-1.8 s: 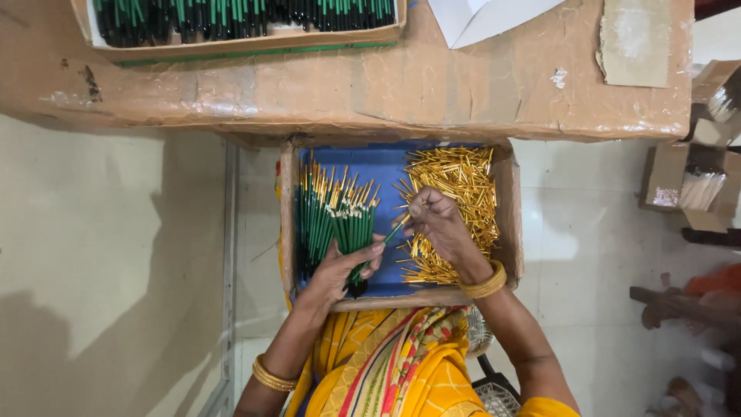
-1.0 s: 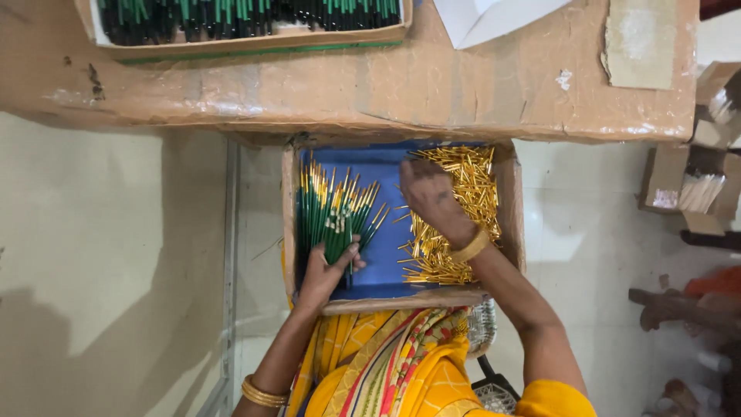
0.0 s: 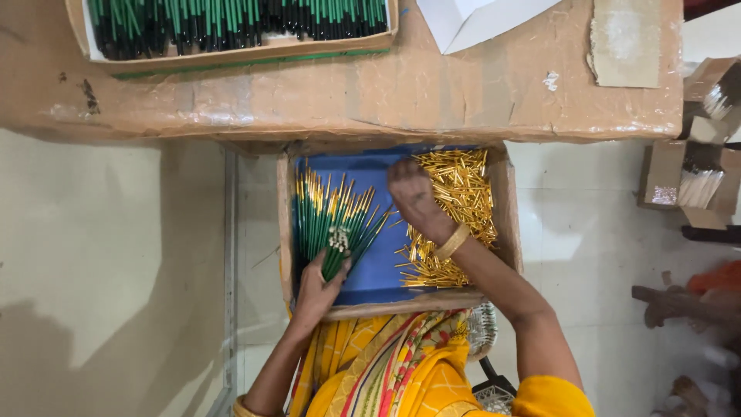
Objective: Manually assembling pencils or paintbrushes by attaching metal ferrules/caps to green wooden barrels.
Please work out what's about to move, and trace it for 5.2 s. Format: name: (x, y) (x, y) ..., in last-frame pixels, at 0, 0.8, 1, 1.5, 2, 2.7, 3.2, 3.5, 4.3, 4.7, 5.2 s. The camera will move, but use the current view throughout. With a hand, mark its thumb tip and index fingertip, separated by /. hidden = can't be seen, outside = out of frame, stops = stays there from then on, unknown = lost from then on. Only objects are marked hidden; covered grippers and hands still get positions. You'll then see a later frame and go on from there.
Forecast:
bundle of green brush handles: (335, 254) (338, 243) (339, 244) (328, 251) (339, 236) (332, 250) (340, 242) (349, 246) (340, 242) (360, 256) (325, 247)
left hand: (348, 263)/(346, 256) (361, 251)/(366, 244) (362, 251)/(366, 245) (341, 261)/(340, 260) (365, 240)/(369, 229) (347, 257)/(348, 249) (363, 247)/(367, 237) (367, 256)/(364, 241) (365, 247)/(368, 237) (362, 266)/(357, 250) (346, 255)/(347, 244)
right hand: (391, 184)/(396, 174) (400, 203)/(399, 206) (395, 208)/(396, 212) (400, 180)/(395, 172) (401, 195)/(398, 197) (415, 173)/(408, 161) (401, 205)/(399, 205) (392, 217)/(392, 218) (400, 202)/(397, 204) (386, 214)/(385, 220) (400, 172)/(396, 169)

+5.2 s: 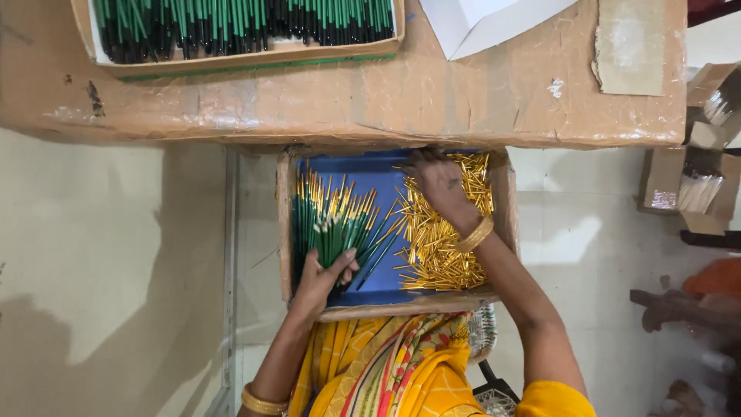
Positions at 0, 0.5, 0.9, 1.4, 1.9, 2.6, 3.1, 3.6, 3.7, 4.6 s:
bundle of green brush handles: (331, 243) (349, 238) (352, 239) (343, 247) (340, 242) (335, 250) (341, 240) (363, 250) (364, 256) (338, 244)
left hand: (352, 252)/(354, 241) (374, 246)/(377, 235) (375, 248)/(381, 240) (350, 257)/(340, 236) (364, 247)/(369, 234) (347, 261)/(349, 251) (364, 246)/(369, 239) (370, 258)/(367, 243) (361, 265)/(358, 243) (362, 251)/(366, 240)
right hand: (408, 169)/(405, 167) (408, 203)/(405, 206) (410, 208)/(411, 214) (401, 181)/(401, 172) (400, 202)/(397, 205) (411, 177)/(408, 171) (400, 199)/(399, 204) (393, 212)/(396, 219) (391, 216)/(392, 223) (396, 208)/(394, 212)

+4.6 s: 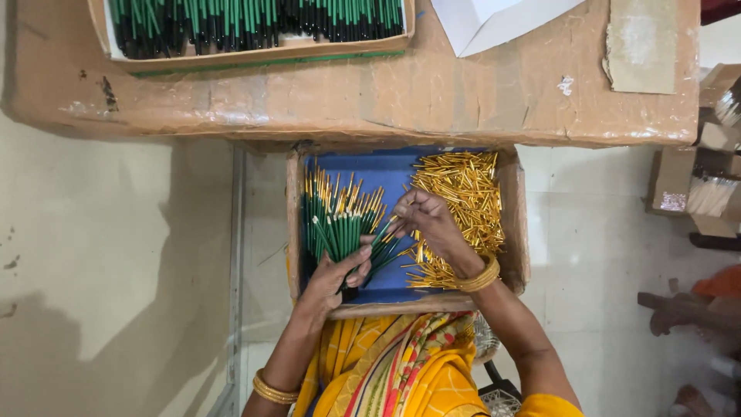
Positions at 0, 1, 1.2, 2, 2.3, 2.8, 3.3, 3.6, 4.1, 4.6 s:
bundle of green brush handles: (343, 242) (340, 242) (344, 241) (340, 253) (339, 245) (348, 241) (354, 253) (340, 256) (343, 243) (367, 260)
left hand: (366, 249)/(371, 238) (363, 249)/(366, 236) (367, 249)/(373, 239) (355, 263)/(358, 258) (362, 254)/(363, 239) (370, 252)/(378, 243) (372, 258)/(372, 253) (350, 259)/(347, 247) (364, 248)/(370, 237) (372, 261)/(376, 243)
right hand: (400, 206)/(399, 209) (401, 195)/(400, 194) (402, 203)/(400, 207) (418, 181)/(416, 173) (415, 175)/(418, 173) (408, 206)/(406, 209) (400, 216)/(397, 219) (406, 176)/(411, 168) (403, 204)/(401, 205) (395, 216)/(395, 223)

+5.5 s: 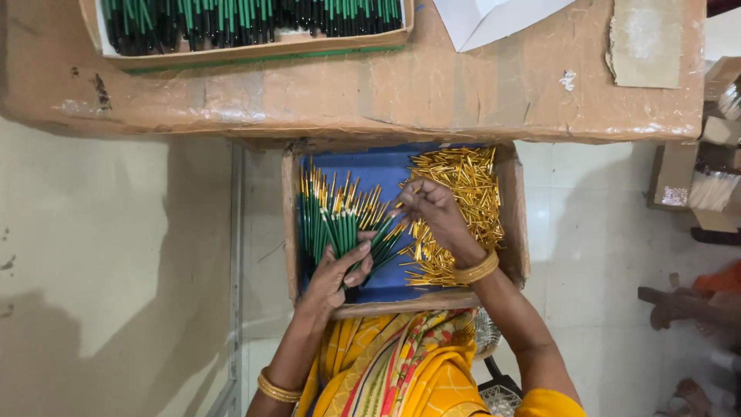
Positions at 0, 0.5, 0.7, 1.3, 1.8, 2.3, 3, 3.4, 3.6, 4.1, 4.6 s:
bundle of green brush handles: (343, 239) (348, 247) (351, 254) (339, 242) (352, 243) (332, 246) (354, 246) (334, 249) (333, 242) (346, 238) (331, 248)
gold ferrule: hidden hidden hidden hidden hidden hidden hidden hidden (391, 176) (395, 216) hidden
left hand: (366, 246)/(373, 234) (373, 249)/(375, 240) (355, 259)/(349, 239) (360, 247)/(364, 239) (373, 250)/(376, 243) (344, 253)/(346, 253) (371, 253)/(373, 246) (345, 255)/(349, 250) (352, 248)/(354, 232) (370, 245)/(375, 236) (342, 251)/(347, 246)
right hand: (407, 195)/(404, 194) (399, 210)/(398, 215) (396, 200)/(391, 204) (404, 181)/(405, 180) (397, 211)/(394, 216) (410, 168)/(404, 161) (389, 220)/(388, 223) (410, 179)/(407, 171) (400, 179)/(407, 174) (398, 210)/(399, 212) (399, 169)/(400, 164)

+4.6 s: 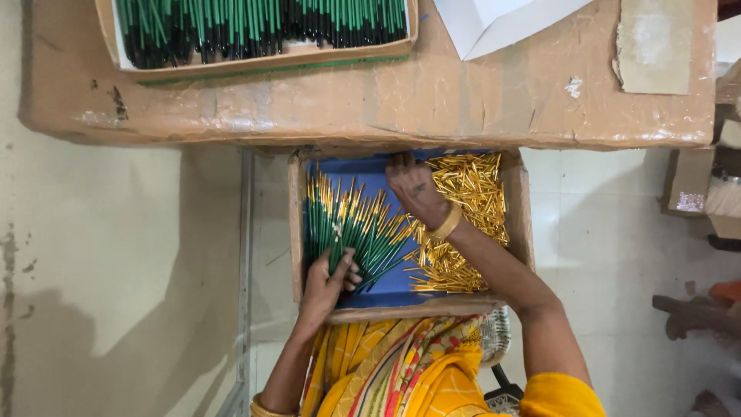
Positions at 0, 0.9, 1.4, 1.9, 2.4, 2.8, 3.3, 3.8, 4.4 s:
bundle of green brush handles: (336, 251) (357, 256) (340, 250) (351, 242) (342, 253) (346, 245) (354, 248) (336, 256) (354, 243)
left hand: (347, 255)/(352, 250) (371, 262)/(373, 243) (352, 259)/(358, 251) (369, 251)/(378, 244) (346, 266)/(343, 245) (360, 256)/(363, 242) (378, 257)/(383, 247) (347, 261)/(351, 249) (370, 249)/(380, 241)
right hand: (404, 174)/(404, 170) (393, 218)/(395, 225) (417, 182)/(414, 181) (404, 213)/(401, 216) (401, 200)/(405, 196) (410, 187)/(410, 181) (401, 219)/(402, 220) (407, 180)/(404, 170) (407, 205)/(408, 210)

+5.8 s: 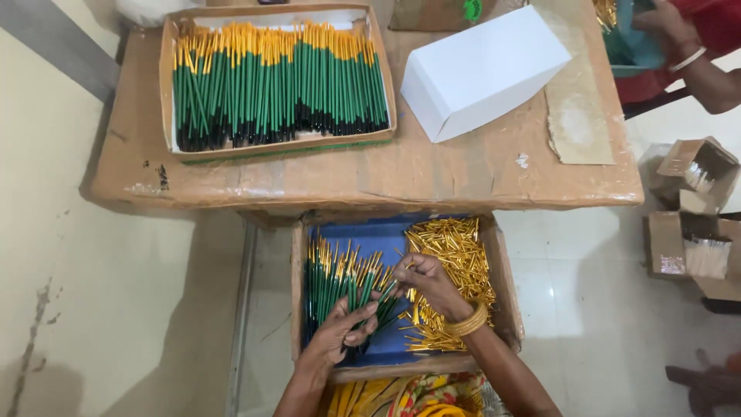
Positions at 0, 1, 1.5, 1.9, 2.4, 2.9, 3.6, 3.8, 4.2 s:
bundle of green brush handles: (358, 301) (338, 313) (355, 315) (352, 311) (352, 319) (341, 320) (353, 313) (355, 315) (342, 322)
gold ferrule: hidden hidden hidden (398, 273) (393, 290) hidden hidden hidden hidden
left hand: (371, 305)/(378, 299) (343, 318)/(345, 308) (362, 318)/(364, 316) (366, 311)/(372, 296) (369, 312)/(381, 314) (350, 320)/(353, 319) (365, 311)/(374, 307) (371, 314)/(374, 312) (350, 324)/(353, 322)
right hand: (400, 271)/(398, 275) (392, 255)/(398, 247) (398, 263)/(398, 261) (397, 273)/(396, 272) (399, 279)/(399, 281) (382, 258)/(394, 256) (392, 273)/(392, 277) (387, 280)/(387, 284) (401, 244)/(402, 247)

